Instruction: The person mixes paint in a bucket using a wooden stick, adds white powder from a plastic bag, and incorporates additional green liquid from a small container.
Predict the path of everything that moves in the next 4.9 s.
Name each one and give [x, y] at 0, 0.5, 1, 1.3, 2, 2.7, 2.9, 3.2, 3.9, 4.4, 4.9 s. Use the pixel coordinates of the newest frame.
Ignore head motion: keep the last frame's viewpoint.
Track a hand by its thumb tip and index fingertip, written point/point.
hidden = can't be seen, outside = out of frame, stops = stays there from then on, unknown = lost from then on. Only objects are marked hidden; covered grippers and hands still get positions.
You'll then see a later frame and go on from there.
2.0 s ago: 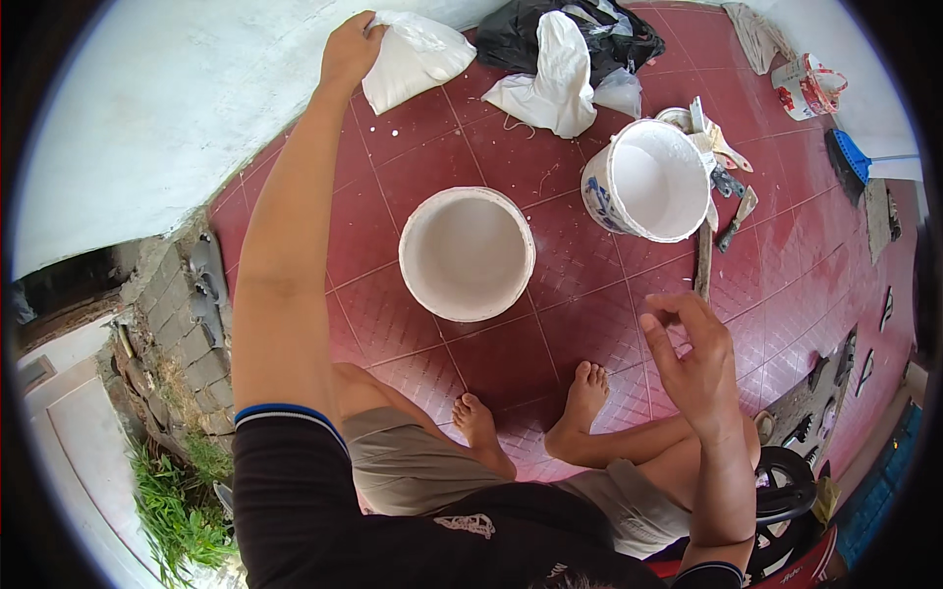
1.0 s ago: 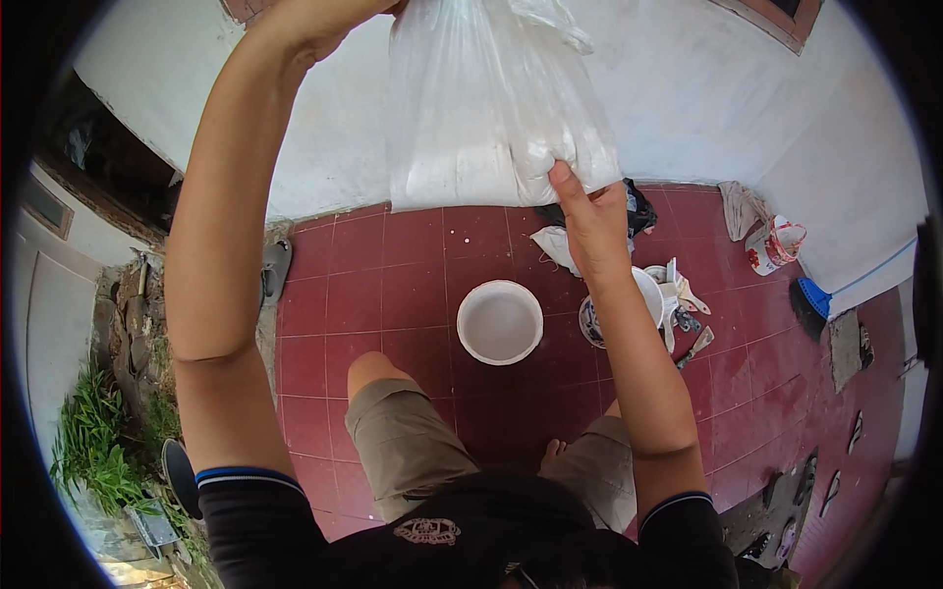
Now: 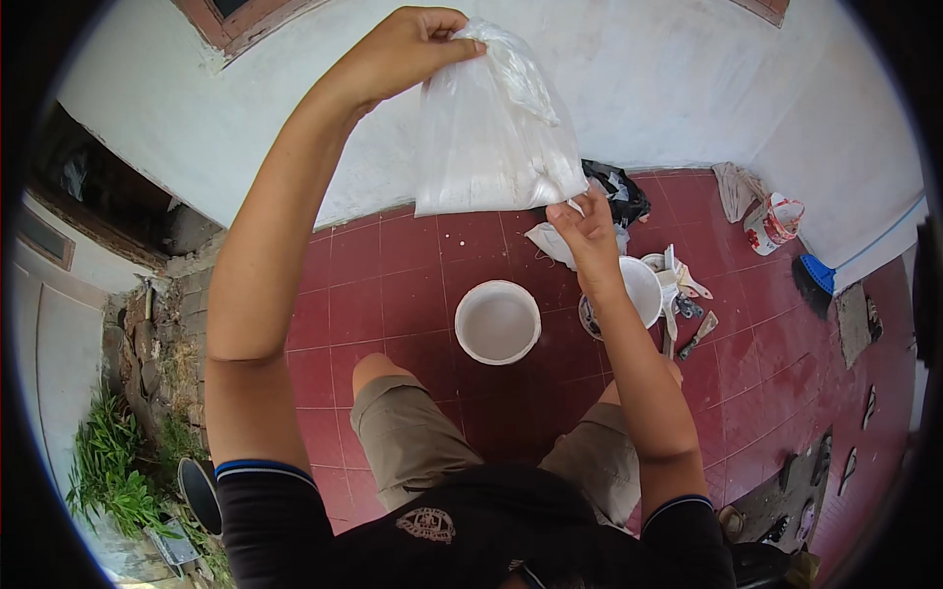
white plastic bag of powder: [494, 130] [496, 197] [499, 216] [504, 226] stops
left hand: [482, 47]/[477, 46] [482, 165]/[473, 161] [486, 192]/[482, 183] [491, 206]/[483, 196] [592, 300]/[591, 277] [530, 281]/[522, 283] [439, 283]/[429, 292] [399, 302]/[396, 306] [362, 326]/[361, 335] [365, 333]/[360, 345] [374, 327]/[370, 337]
right hand: [553, 205]/[574, 171] [559, 309]/[562, 299] [552, 324]/[556, 314] [552, 326]/[556, 317] [567, 295]/[550, 302] [556, 301]/[553, 311] [586, 283]/[583, 293] [648, 264]/[643, 262] [664, 331]/[677, 325] [660, 330]/[670, 325] [660, 361]/[675, 357]

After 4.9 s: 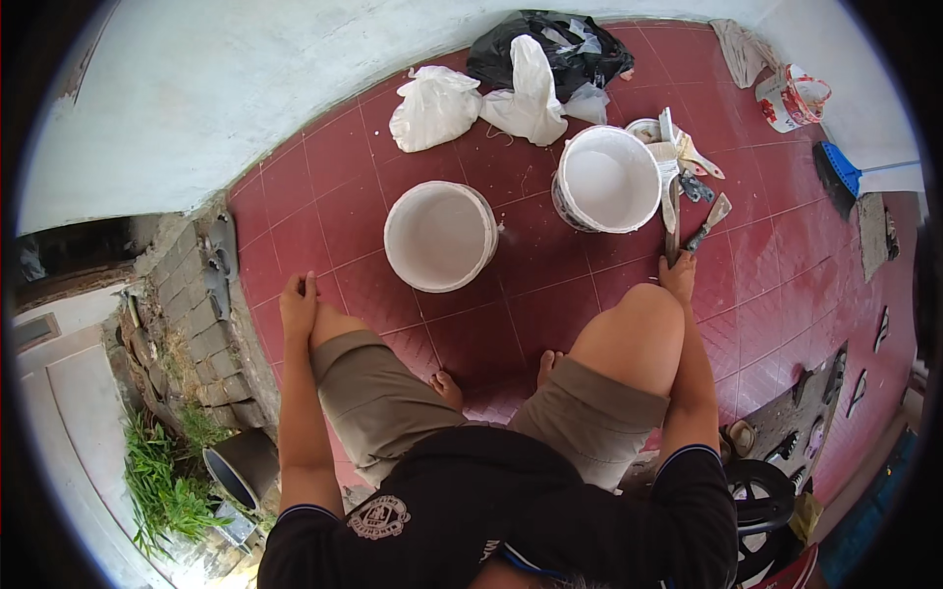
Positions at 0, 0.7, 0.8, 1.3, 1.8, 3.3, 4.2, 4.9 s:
long wooden stick: [673, 214] [677, 199] [681, 196] [700, 197] [693, 207] [715, 219] hidden hidden
left hand: [310, 269]/[311, 280] [357, 258]/[359, 259] [369, 261]/[372, 258] [393, 256]/[399, 252] [413, 250]/[409, 245] [317, 384]/[321, 383] [344, 588]/[358, 588] outside
right hand: [662, 253]/[681, 248] [684, 253]/[701, 250] [686, 252]/[704, 249] [700, 258]/[718, 253] [680, 265]/[696, 265] [660, 336]/[669, 334] [665, 391]/[673, 381] [220, 472]/[235, 459]

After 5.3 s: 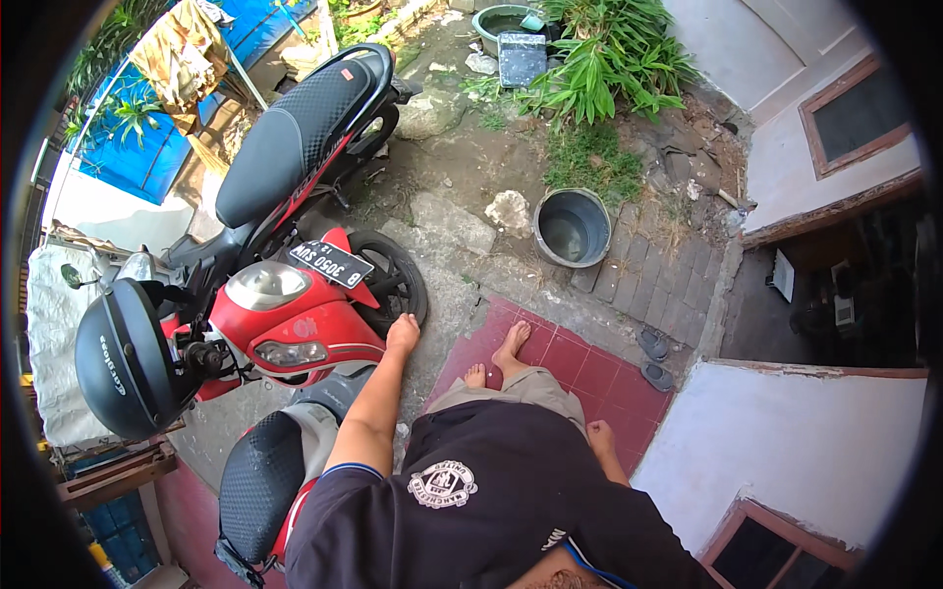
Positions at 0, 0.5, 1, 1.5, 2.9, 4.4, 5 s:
green plastic water dipper: [532, 24] [532, 24] [532, 24] [532, 24] [532, 34] [520, 5] [532, 55]
left hand: [413, 311]/[408, 318] [397, 333]/[397, 338] [408, 243]/[406, 250] [417, 127]/[413, 132] [378, 63]/[357, 56] [369, 60]/[350, 53] [376, 60]/[360, 62]
right hand: [586, 421]/[588, 424] [599, 281]/[601, 287] [576, 181]/[576, 186] [564, 137]/[563, 142] [534, 37]/[552, 36] [528, 14]/[525, 16] [541, 75]/[534, 80]

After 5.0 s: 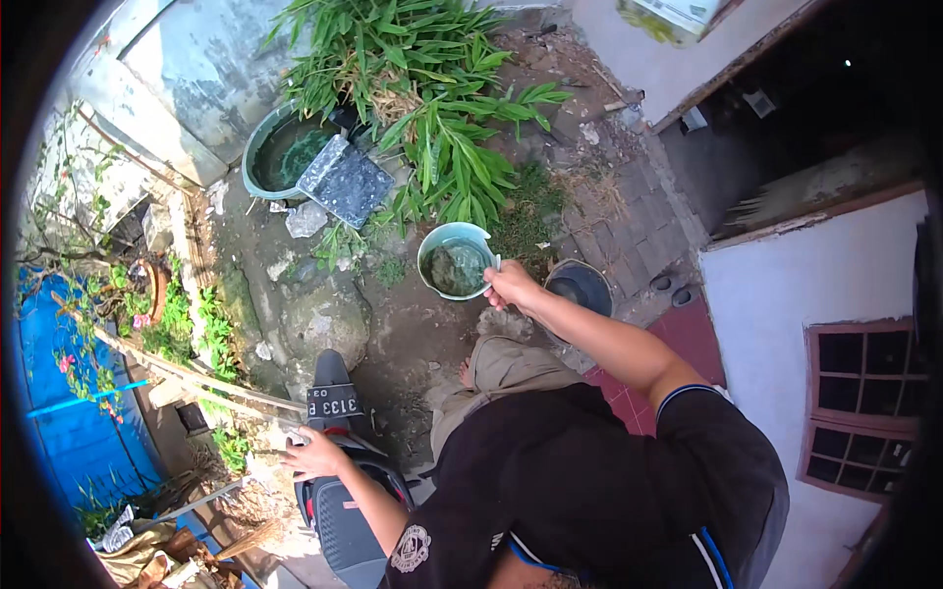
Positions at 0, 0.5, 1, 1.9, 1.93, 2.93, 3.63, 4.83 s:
green plastic water dipper: [457, 261] [670, 279] [760, 309] [740, 344] [738, 343] [772, 390] [773, 422] [748, 439]
left hand: [299, 425]/[288, 440] [389, 359]/[378, 356] [679, 341]/[672, 341] [654, 322]/[653, 336] [652, 320]/[650, 334] [720, 354]/[715, 359] [733, 396]/[727, 399] [724, 406]/[719, 405]
right hand: [484, 266]/[484, 279] [615, 304]/[608, 314] [689, 316]/[680, 322] [671, 337]/[663, 337] [672, 336]/[663, 338] [662, 457]/[657, 453] [687, 497]/[679, 498] [683, 472]/[680, 472]

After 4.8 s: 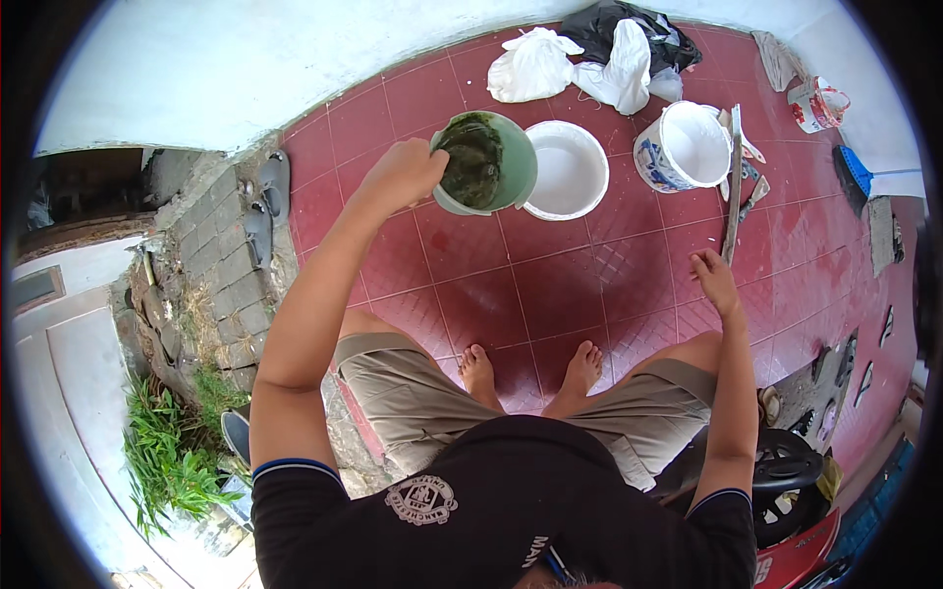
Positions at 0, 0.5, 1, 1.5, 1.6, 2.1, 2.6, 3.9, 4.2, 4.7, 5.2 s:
long wooden stick: [734, 188] [734, 188] [733, 205] [727, 200] [733, 201] [750, 191] [811, 172] [618, 13] [593, 48] [532, 200] [640, 198]
green plastic water dipper: [483, 162] [509, 168] [506, 163] [514, 160] [522, 160] [532, 156] [425, 168] [317, 406] [321, 407] [311, 404] [311, 404]
left hand: [439, 151]/[423, 182] [468, 143]/[450, 169] [467, 135]/[447, 160] [467, 132]/[447, 157] [474, 131]/[455, 156] [473, 134]/[452, 161] [385, 181]/[393, 199] [328, 412]/[328, 403] [320, 415]/[329, 405] [514, 249]/[534, 259] [631, 203]/[633, 247]
right hand: [693, 254]/[689, 256] [683, 251]/[681, 255] [720, 233]/[717, 236] [719, 243]/[737, 244] [720, 244]/[740, 244] [725, 246]/[740, 246] [784, 234]/[782, 235] [641, 147]/[637, 143] [617, 200]/[613, 177] [609, 315]/[614, 277] [640, 327]/[683, 263]

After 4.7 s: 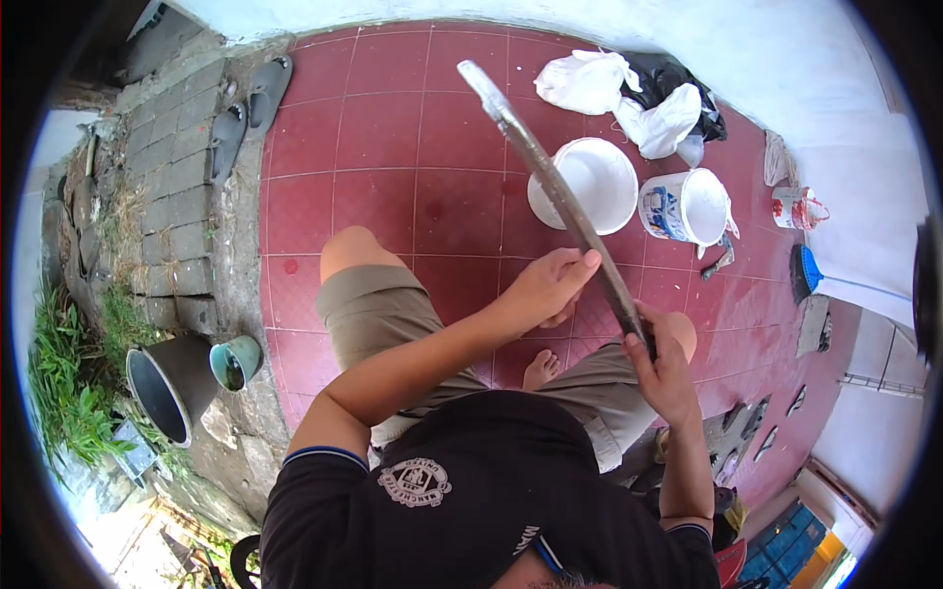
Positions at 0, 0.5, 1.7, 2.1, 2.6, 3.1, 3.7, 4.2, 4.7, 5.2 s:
long wooden stick: [567, 206] [682, 247] [694, 209] [692, 216] [705, 211] [707, 216] [678, 237] [692, 228] [694, 219] [674, 246]
left hand: [587, 252]/[583, 265] [704, 251]/[685, 284] [564, 187]/[551, 160] [558, 184]/[550, 160] [558, 182]/[552, 160] [559, 186]/[553, 161] [556, 186]/[554, 163] [560, 186]/[555, 164] [557, 171]/[556, 166] [556, 170]/[554, 164]
right hand: [638, 334]/[646, 302] [678, 350]/[707, 307] [665, 188]/[665, 199] [657, 183]/[659, 192] [673, 185]/[675, 195] [680, 190]/[681, 197] [635, 194]/[640, 194] [644, 194]/[647, 198] [642, 196]/[646, 203] [624, 199]/[631, 199]

